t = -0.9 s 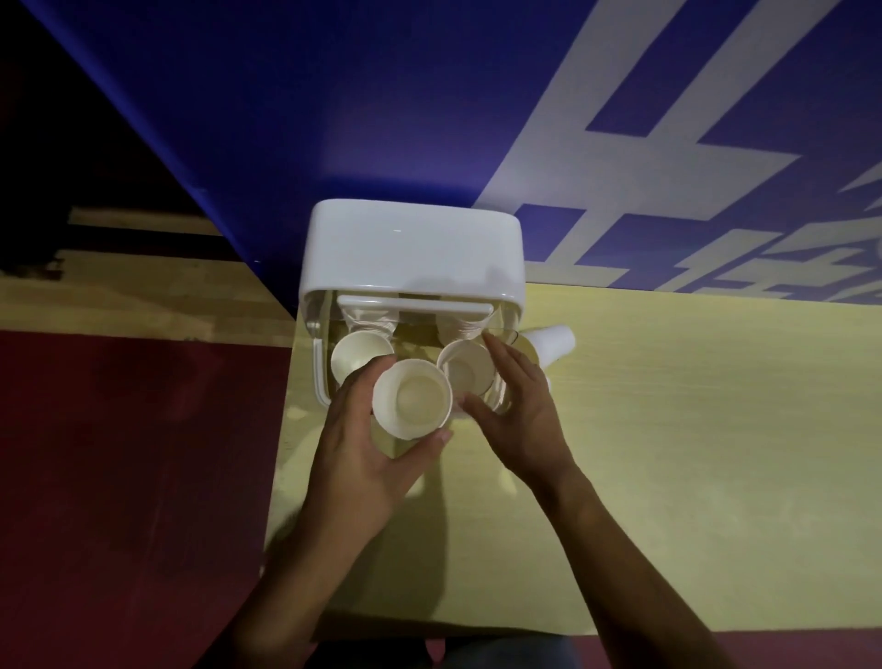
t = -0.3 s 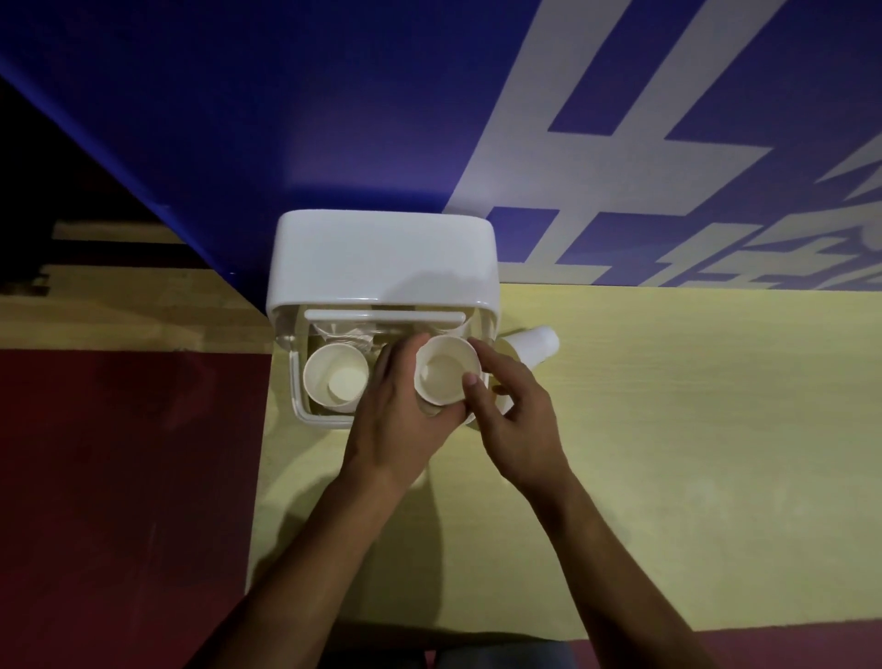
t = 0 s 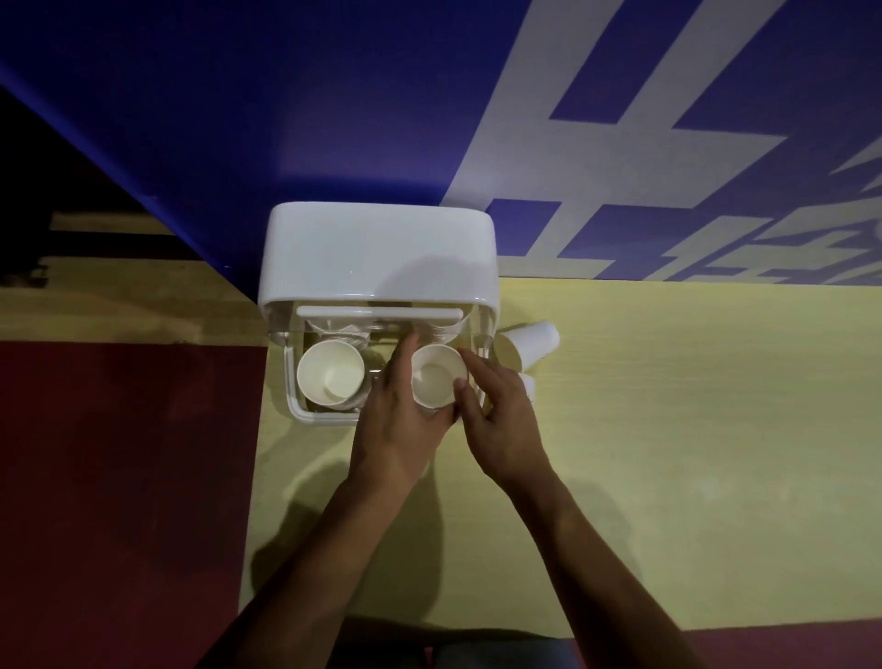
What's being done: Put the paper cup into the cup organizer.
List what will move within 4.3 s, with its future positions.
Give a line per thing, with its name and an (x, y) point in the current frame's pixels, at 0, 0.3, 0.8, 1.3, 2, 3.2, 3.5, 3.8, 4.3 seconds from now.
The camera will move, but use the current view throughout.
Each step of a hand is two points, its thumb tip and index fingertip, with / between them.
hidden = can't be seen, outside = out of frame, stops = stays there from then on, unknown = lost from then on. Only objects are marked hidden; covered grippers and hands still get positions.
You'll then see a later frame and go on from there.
white paper cup with black writing: (528, 388) (528, 388) (528, 388) (525, 409) (519, 403) (443, 377) (445, 376) hidden hidden
white paper cup with dark cartoon print: (528, 345) (528, 345) (528, 345) (517, 350) (640, 408) (559, 405) (549, 402) (466, 371) (447, 377)
left hand: (466, 395)/(416, 333) (468, 393)/(423, 343) (516, 452)/(452, 403) (559, 447)/(494, 428) (551, 421)/(493, 415) (470, 406)/(427, 345) (476, 408)/(433, 342) (426, 412)/(406, 345) (415, 374)/(423, 343)
right hand: (463, 376)/(453, 349) (469, 377)/(461, 346) (575, 397)/(584, 372) (534, 369)/(495, 332) (647, 403)/(642, 376) (565, 420)/(595, 376) (542, 430)/(583, 374) (455, 396)/(498, 331) (439, 393)/(459, 344)

